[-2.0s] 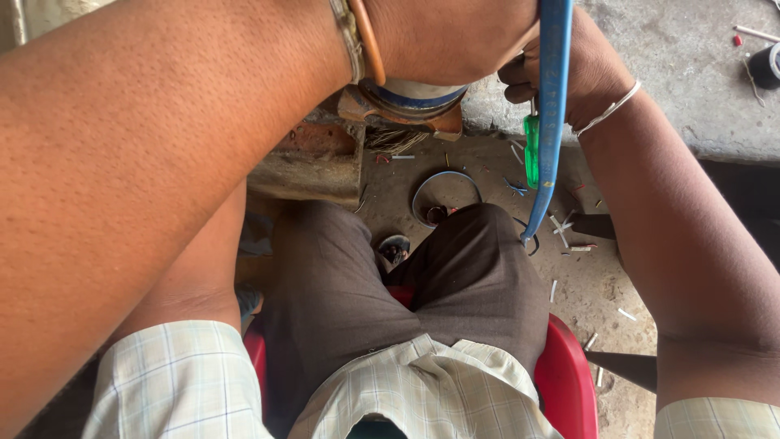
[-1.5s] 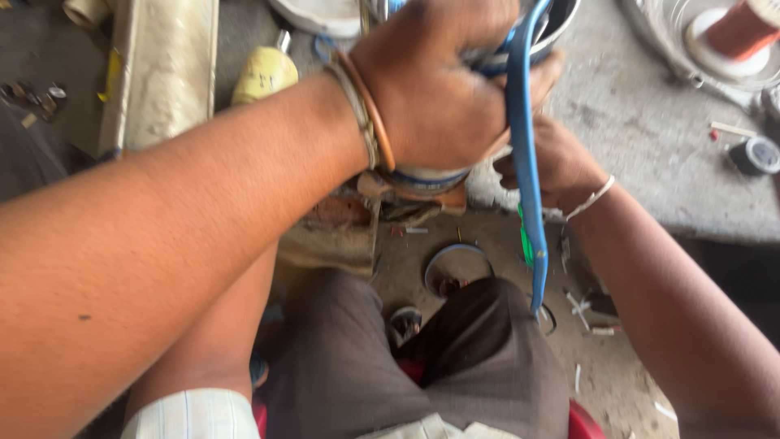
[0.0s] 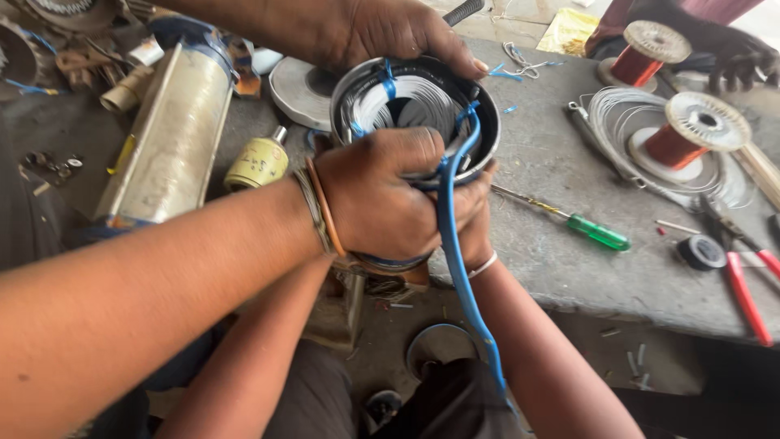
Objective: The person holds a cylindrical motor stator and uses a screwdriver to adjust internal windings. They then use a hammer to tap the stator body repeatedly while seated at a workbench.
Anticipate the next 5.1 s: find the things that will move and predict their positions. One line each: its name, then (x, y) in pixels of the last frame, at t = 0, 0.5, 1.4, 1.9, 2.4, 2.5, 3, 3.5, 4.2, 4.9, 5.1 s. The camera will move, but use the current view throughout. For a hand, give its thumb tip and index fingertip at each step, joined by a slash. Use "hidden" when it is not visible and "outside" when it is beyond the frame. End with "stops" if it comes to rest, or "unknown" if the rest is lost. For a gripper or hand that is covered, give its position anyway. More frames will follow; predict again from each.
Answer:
cylindrical motor stator with blue cable: (408, 152) (404, 160) (391, 166) (387, 142) (401, 112) (399, 93) (388, 150) (388, 148) (385, 141) (396, 130) (380, 135)
left hand: (427, 158)/(481, 148) (486, 184)/(457, 185) (405, 154)/(432, 164) (393, 132)/(449, 172) (324, 103)/(416, 127) (240, 56)/(338, 33) (314, 19)/outside (369, 39)/(360, 32) (337, 90)/(326, 69) (384, 203)/(380, 44) (373, 169)/outside
right hand: (436, 187)/(461, 159) (451, 170)/(440, 163) (422, 194)/(440, 167) (557, 155)/(568, 114) (485, 71)/(499, 42) (519, 31)/(513, 18) (477, 53)/(442, 46) (454, 50)/(430, 51) (457, 57)/(443, 67) (479, 206)/(467, 176) (419, 249)/(418, 214)

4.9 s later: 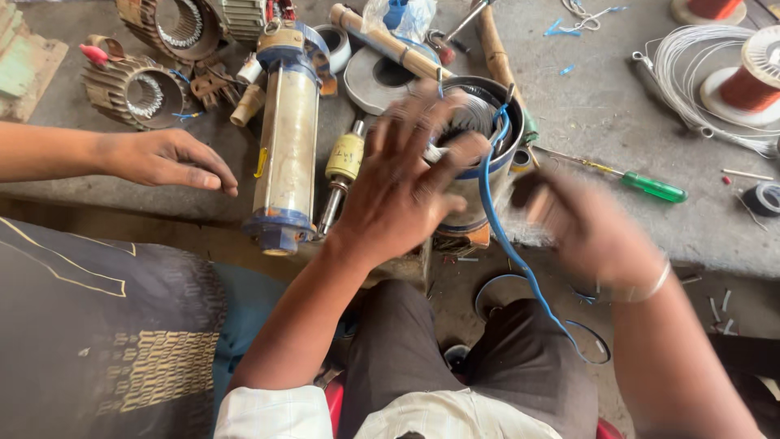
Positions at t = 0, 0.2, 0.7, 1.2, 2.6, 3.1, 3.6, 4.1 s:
cylindrical motor stator with blue cable: (473, 156) (463, 159) (472, 155) (476, 160) (471, 155) (505, 151) (518, 154) (536, 157)
left hand: (467, 198)/(465, 124) (459, 180)/(409, 71) (473, 145)/(469, 114) (502, 144)/(492, 133) (426, 119)/(434, 104) (438, 168)/(451, 142) (450, 130)/(484, 135) (458, 152)/(480, 145)
right hand: (528, 194)/(520, 173) (491, 226)/(489, 204) (575, 179)/(565, 188) (541, 183)/(534, 173) (469, 255)/(555, 196) (508, 201)/(514, 118) (476, 206)/(585, 129) (523, 205)/(554, 124)

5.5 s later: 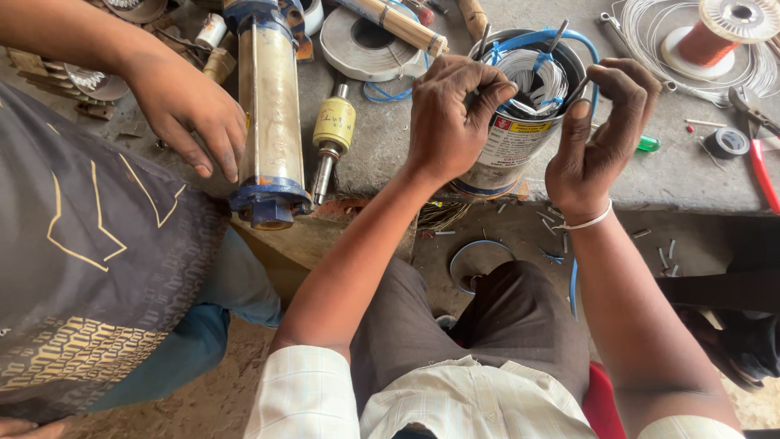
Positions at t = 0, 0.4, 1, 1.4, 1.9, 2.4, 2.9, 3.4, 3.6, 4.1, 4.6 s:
cylindrical motor stator with blue cable: (517, 116) (518, 120) (503, 136) (503, 136) (503, 136) (503, 136) (511, 122) (516, 111) stops
wooden stick with green end: (473, 17) (473, 17) (473, 17) (476, 40) outside outside (581, 58) outside (566, 75) (625, 8) (595, 129)
left hand: (516, 87)/(502, 87) (505, 92)/(498, 91) outside (503, 40)/(483, 22) outside outside (497, 184)/(450, 73) (508, 188)/(454, 101) (506, 185)/(451, 102) (502, 190)/(451, 102) (494, 183)/(452, 103)
right hand: (584, 102)/(602, 73) (679, 76)/(685, 66) (586, 142)/(594, 113) (585, 142)/(598, 112) (584, 138)/(601, 110) (655, 126)/(672, 7) (659, 117)/(652, 40) (670, 83)/(669, 4) (646, 130)/(626, 57) (667, 141)/(692, 48) (646, 248)/(651, 196)

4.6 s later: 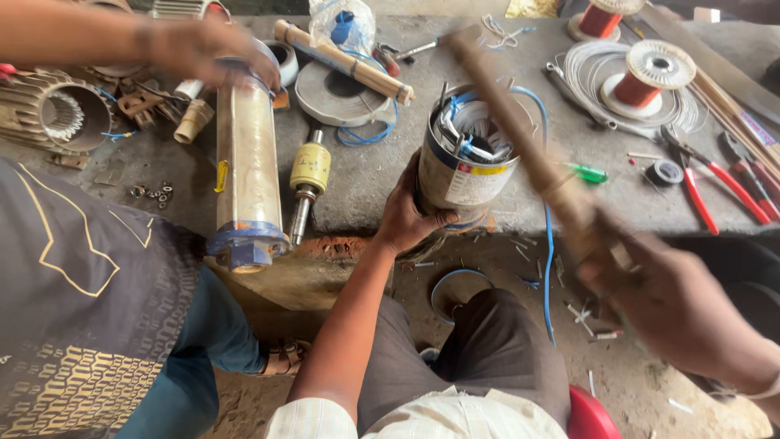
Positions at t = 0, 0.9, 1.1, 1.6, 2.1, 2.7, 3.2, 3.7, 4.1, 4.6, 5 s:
wooden stick with green end: (542, 171) (623, 106) (602, 119) outside (749, 163) (607, 112) (676, 155) (656, 121) (420, 261) (348, 138) (362, 162)
left hand: (458, 220)/(418, 148) (463, 229)/(417, 150) (462, 229)/(416, 150) (447, 104)/(434, 62) (541, 80)/(540, 56) (380, 50)/(394, 59) (374, 65)/(397, 67) (367, 78)/(388, 74) (484, 312)/(476, 281) (353, 205)/(327, 173) (356, 211)/(329, 166)
right hand: (593, 276)/(593, 229) (621, 165)/(634, 85) (607, 147)/(602, 87) (703, 190)/(727, 134) (696, 238)/(718, 234) (635, 163)/(652, 140) (648, 162)/(656, 157) (633, 195)/(654, 163) (463, 329)/(478, 291) (473, 332)/(467, 312) (483, 341)/(475, 320)

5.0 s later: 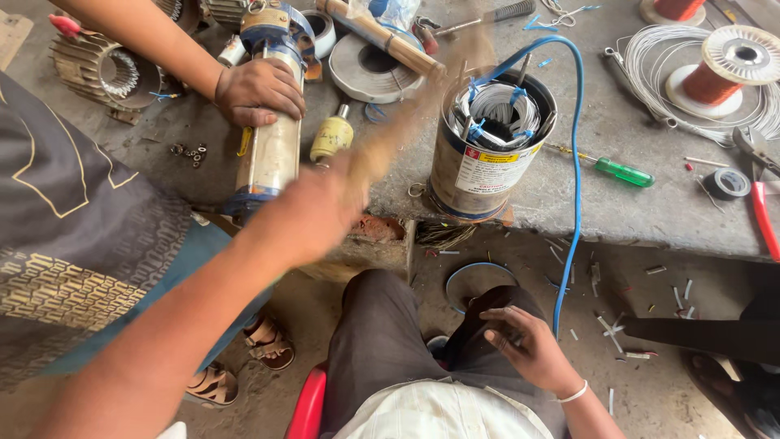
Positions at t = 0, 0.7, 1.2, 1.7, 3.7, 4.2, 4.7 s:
wooden stick with green end: (384, 140) (384, 133) (391, 145) hidden (415, 115) stops
left hand: (361, 188)/(340, 141) (368, 198)/(343, 157) (394, 179)/(384, 124) (440, 62)/(458, 49) (336, 409)/(302, 391) (335, 398)/(313, 379) outside/(319, 436)
right hand: (485, 338)/(482, 316) (498, 333)/(493, 318) (558, 287)/(556, 291) (554, 316)/(552, 312) unknown

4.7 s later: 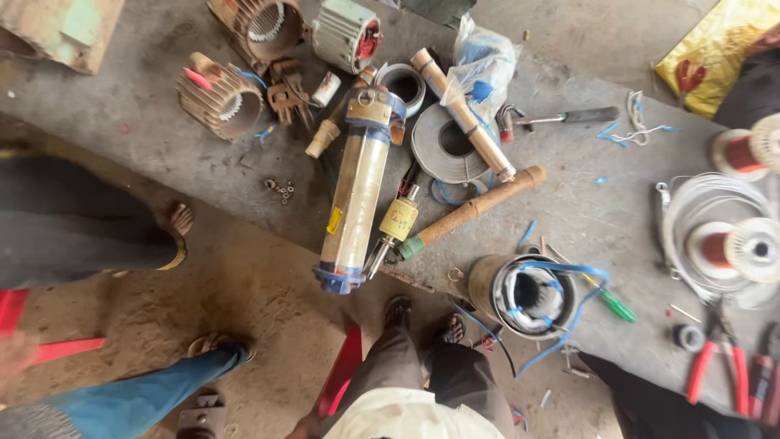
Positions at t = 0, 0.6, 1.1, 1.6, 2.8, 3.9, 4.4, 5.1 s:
cylindrical motor stator with blue cable: (522, 294) (522, 294) (522, 294) (522, 294) (522, 294) (522, 294) (522, 294) (515, 310)
left hand: (341, 403)/(335, 394) (358, 329)/(354, 321) (381, 328)/(381, 319) (382, 261)/(374, 248) (383, 248)/(372, 243) (334, 373)/(333, 363) (472, 336)/(493, 310) (486, 319)/(485, 316)
right hand: (546, 423)/(549, 420) (575, 411)/(575, 406) (575, 420)/(575, 417) outside outside (583, 395)/(581, 388) (575, 409)/(577, 406) (525, 411)/(533, 401)

